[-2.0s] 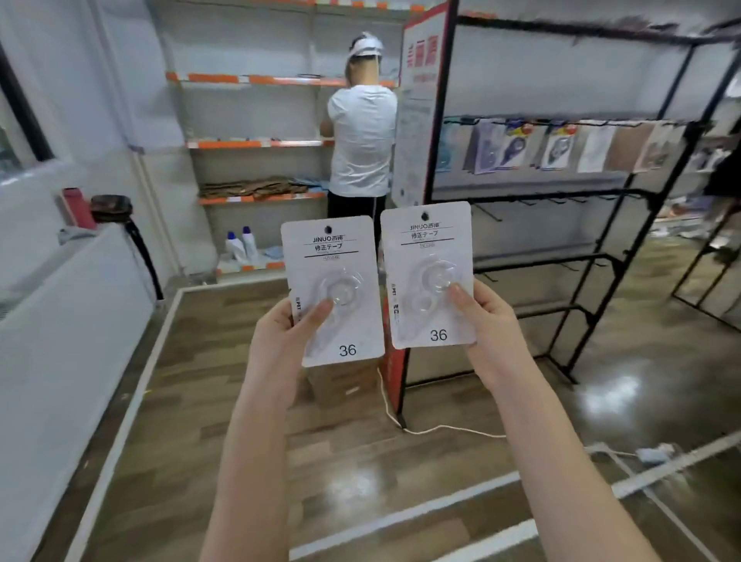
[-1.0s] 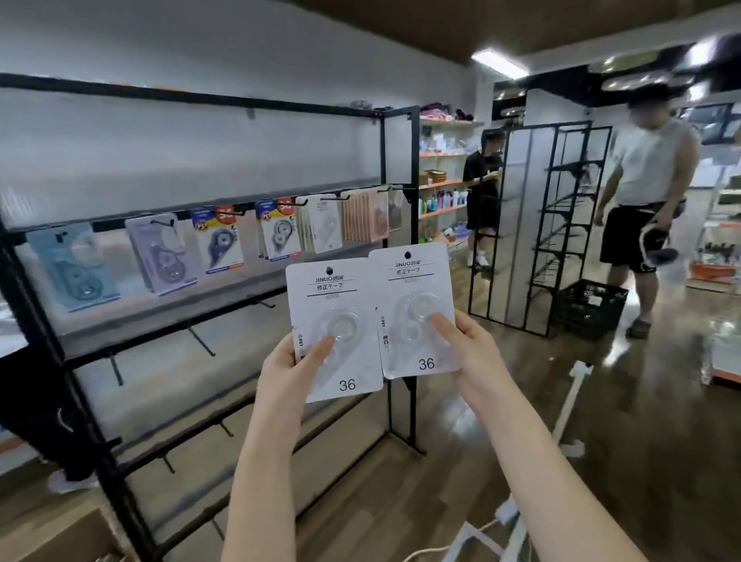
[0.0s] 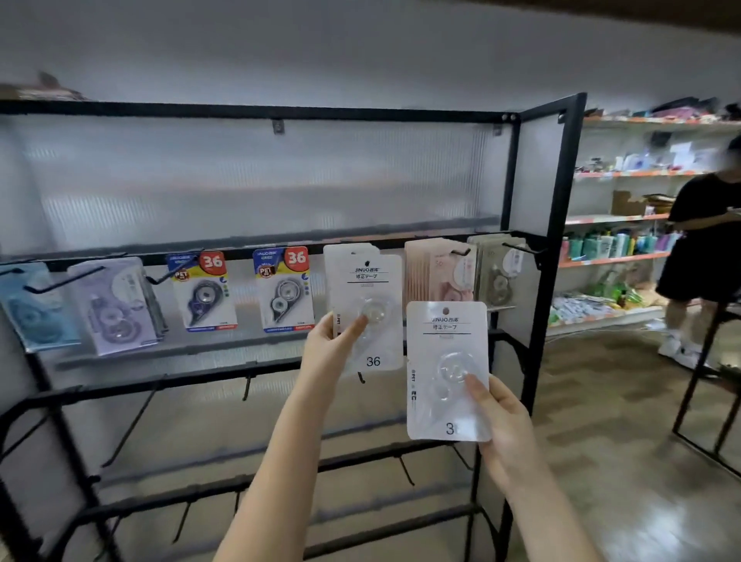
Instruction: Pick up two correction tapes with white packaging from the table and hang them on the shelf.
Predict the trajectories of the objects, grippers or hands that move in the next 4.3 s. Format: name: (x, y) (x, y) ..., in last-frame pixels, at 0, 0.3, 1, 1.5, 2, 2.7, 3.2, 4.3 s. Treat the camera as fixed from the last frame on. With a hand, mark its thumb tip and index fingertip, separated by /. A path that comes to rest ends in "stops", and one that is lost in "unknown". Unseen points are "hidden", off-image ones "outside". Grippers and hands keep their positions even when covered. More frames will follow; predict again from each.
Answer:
white correction tape pack: (447, 371) (453, 343) (385, 301) (365, 296) (357, 292) (357, 297) hidden hidden
left hand: (369, 313)/(361, 309) (366, 313)/(362, 307) (345, 316)/(348, 321) (348, 363)/(340, 366) (326, 370)/(319, 373) (125, 516)/(99, 511) unknown
right hand: (462, 373)/(451, 366) (462, 357)/(448, 348) (394, 313)/(384, 305) (371, 307)/(369, 307) (367, 315)/(369, 322) (182, 507)/(175, 494) unknown

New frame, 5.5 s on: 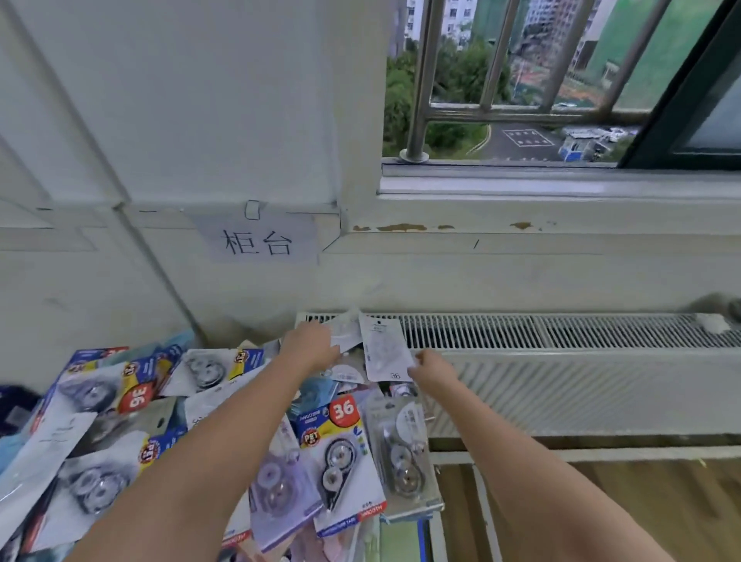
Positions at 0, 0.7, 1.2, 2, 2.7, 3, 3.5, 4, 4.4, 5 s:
white correction tape pack: (344, 330) (346, 330) (341, 328) (335, 324) (342, 342) (383, 374) hidden hidden hidden hidden
white correction tape pack: (386, 348) (385, 349) (390, 347) (395, 337) (401, 351) (465, 423) hidden hidden hidden hidden
left hand: (337, 344)/(324, 336) (351, 337)/(328, 315) (347, 334)/(317, 312) (333, 334)/(310, 313) (335, 357)/(330, 347) (365, 412)/(372, 385) unknown
right hand: (413, 369)/(420, 359) (381, 349)/(409, 350) (397, 341)/(413, 340) (405, 327)/(411, 326) (414, 349)/(396, 348) (464, 451)/(455, 410) unknown

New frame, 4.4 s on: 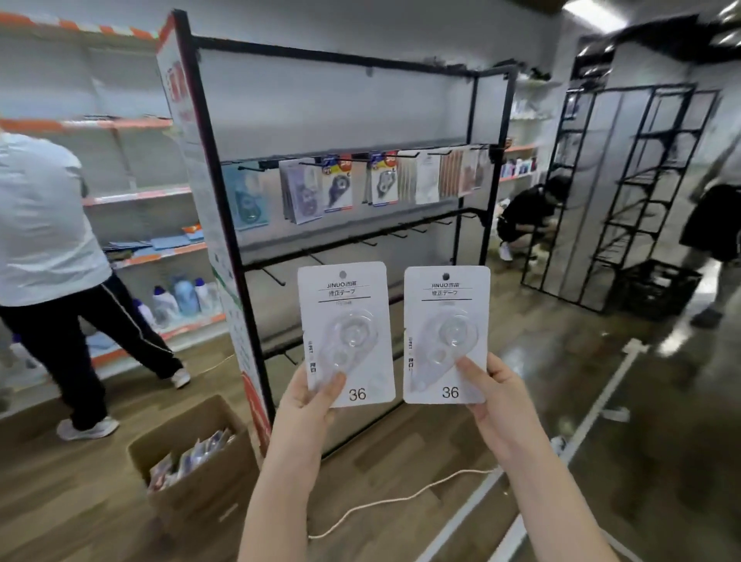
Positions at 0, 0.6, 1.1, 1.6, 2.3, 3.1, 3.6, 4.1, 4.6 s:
white correction tape pack: (346, 334) (434, 220) (455, 194) (453, 183) (452, 175) (433, 178) (431, 178) hidden hidden
white correction tape pack: (446, 335) (483, 226) (478, 195) (450, 178) hidden hidden hidden hidden hidden
left hand: (347, 376)/(337, 346) (431, 245)/(430, 233) (460, 211)/(450, 206) (458, 199)/(445, 194) (452, 191)/(443, 185) (436, 192)/(428, 193) (424, 239)/(412, 239) (320, 366)/(291, 363) unknown
right hand: (456, 359)/(447, 347) (490, 238)/(488, 231) (483, 204)/(480, 202) (457, 182)/(454, 191) (439, 193)/(439, 200) (448, 235)/(442, 233) (440, 253)/(431, 255) (322, 337)/(304, 337) outside

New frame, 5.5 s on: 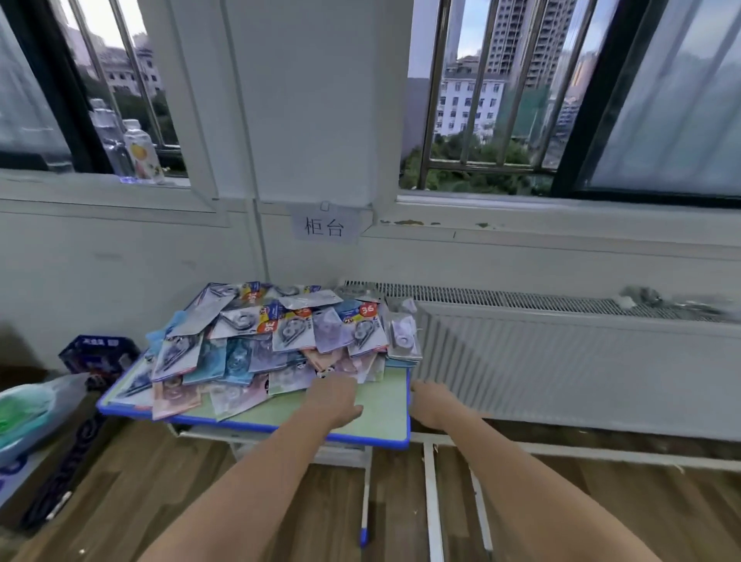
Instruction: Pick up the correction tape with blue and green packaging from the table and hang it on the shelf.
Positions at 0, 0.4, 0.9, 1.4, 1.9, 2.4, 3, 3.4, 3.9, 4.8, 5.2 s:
blue and red correction tape pack: (365, 328) (365, 328) (365, 328) (368, 327) (370, 330) (378, 329) (371, 313) (382, 272) (412, 201) hidden hidden
olive green correction tape pack: (403, 336) (403, 336) (400, 328) (399, 331) (414, 338) (416, 336) (409, 326) (415, 289) (466, 213) hidden hidden
left hand: (362, 403)/(350, 384) (367, 324)/(358, 323) (371, 313)/(367, 310) (363, 316)/(357, 307) (373, 335)/(361, 321) (381, 334)/(375, 321) (380, 323)/(347, 296) (379, 276)/(376, 276) (407, 212)/(411, 208) unknown
right hand: (403, 404)/(410, 389) (412, 337)/(420, 332) (385, 332)/(417, 326) (392, 334)/(417, 331) (404, 336)/(425, 341) (402, 333)/(419, 338) (398, 320)/(417, 323) (415, 286)/(419, 289) (459, 234)/(467, 222) unknown

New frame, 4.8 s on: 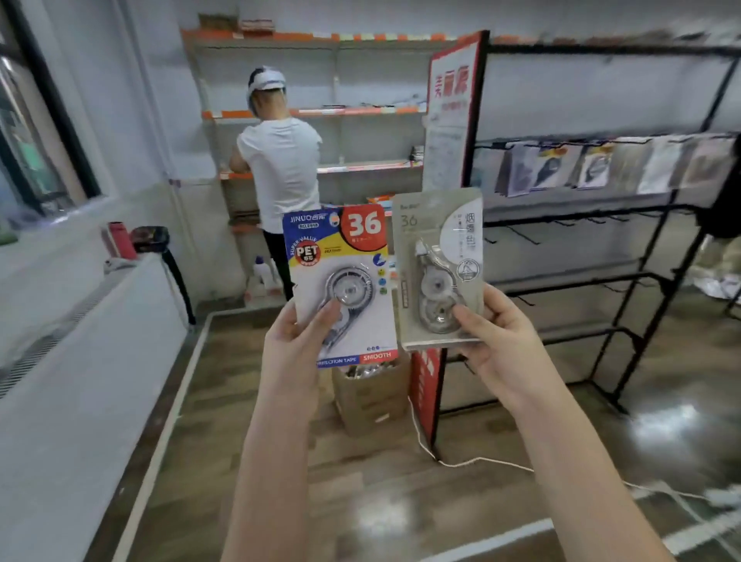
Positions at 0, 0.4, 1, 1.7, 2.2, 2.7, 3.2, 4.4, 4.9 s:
blue and red correction tape pack: (342, 285) (579, 266) (681, 228) outside outside (730, 168) (726, 173) (692, 204) (646, 170)
olive green correction tape pack: (439, 269) (703, 255) outside outside outside outside (728, 151) (713, 157) (713, 157)
left hand: (342, 305)/(336, 285) (600, 275)/(588, 258) (697, 228)/(694, 220) outside outside outside/(736, 162) outside/(734, 166) (717, 201)/(684, 206) (663, 171)/(644, 171)
right hand: (455, 312)/(446, 279) (710, 294)/(692, 271) outside outside outside outside (722, 167)/(716, 179) (642, 239)/(630, 236) (613, 212)/(602, 208)

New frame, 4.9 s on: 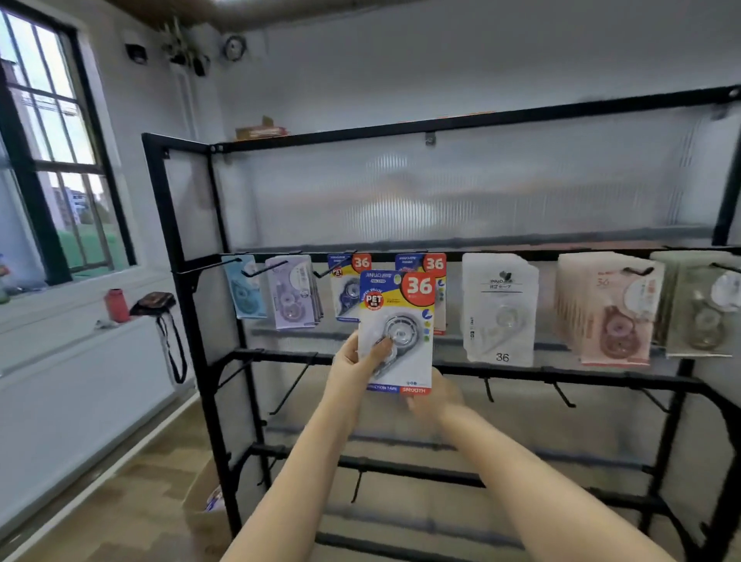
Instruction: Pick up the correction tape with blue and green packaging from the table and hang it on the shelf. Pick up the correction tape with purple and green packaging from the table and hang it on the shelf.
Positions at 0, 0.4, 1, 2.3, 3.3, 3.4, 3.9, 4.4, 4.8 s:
blue and red correction tape pack: (396, 331) (410, 315) (419, 297) hidden hidden hidden hidden hidden hidden
left hand: (399, 342)/(390, 333) (409, 325)/(407, 316) (415, 305)/(411, 314) outside outside outside outside outside outside
right hand: (410, 389)/(409, 375) (431, 391)/(431, 376) (441, 395)/(439, 386) outside outside outside outside outside outside

